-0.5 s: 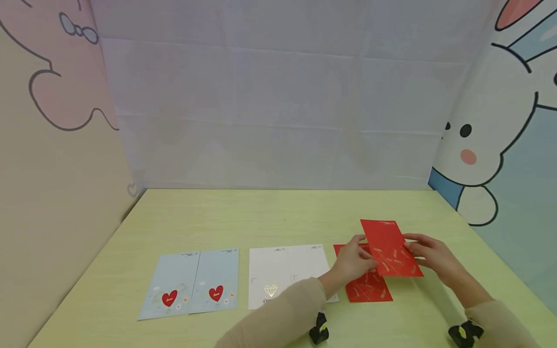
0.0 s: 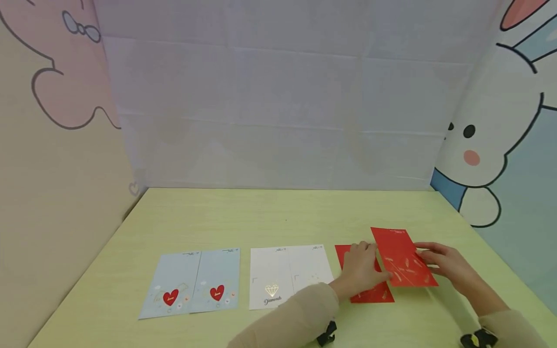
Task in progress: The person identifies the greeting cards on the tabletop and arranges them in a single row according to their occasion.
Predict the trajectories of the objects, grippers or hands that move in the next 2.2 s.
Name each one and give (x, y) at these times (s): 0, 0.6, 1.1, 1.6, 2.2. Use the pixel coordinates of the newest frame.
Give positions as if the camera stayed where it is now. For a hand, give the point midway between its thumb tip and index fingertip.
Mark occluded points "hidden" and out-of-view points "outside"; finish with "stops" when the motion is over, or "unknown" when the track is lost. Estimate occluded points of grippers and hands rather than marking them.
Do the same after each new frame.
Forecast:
red greeting card with gold pattern: (403, 257) (406, 269) (404, 272) (402, 273) hidden
left hand: (384, 263) (389, 283) stops
right hand: (416, 248) (418, 259) stops

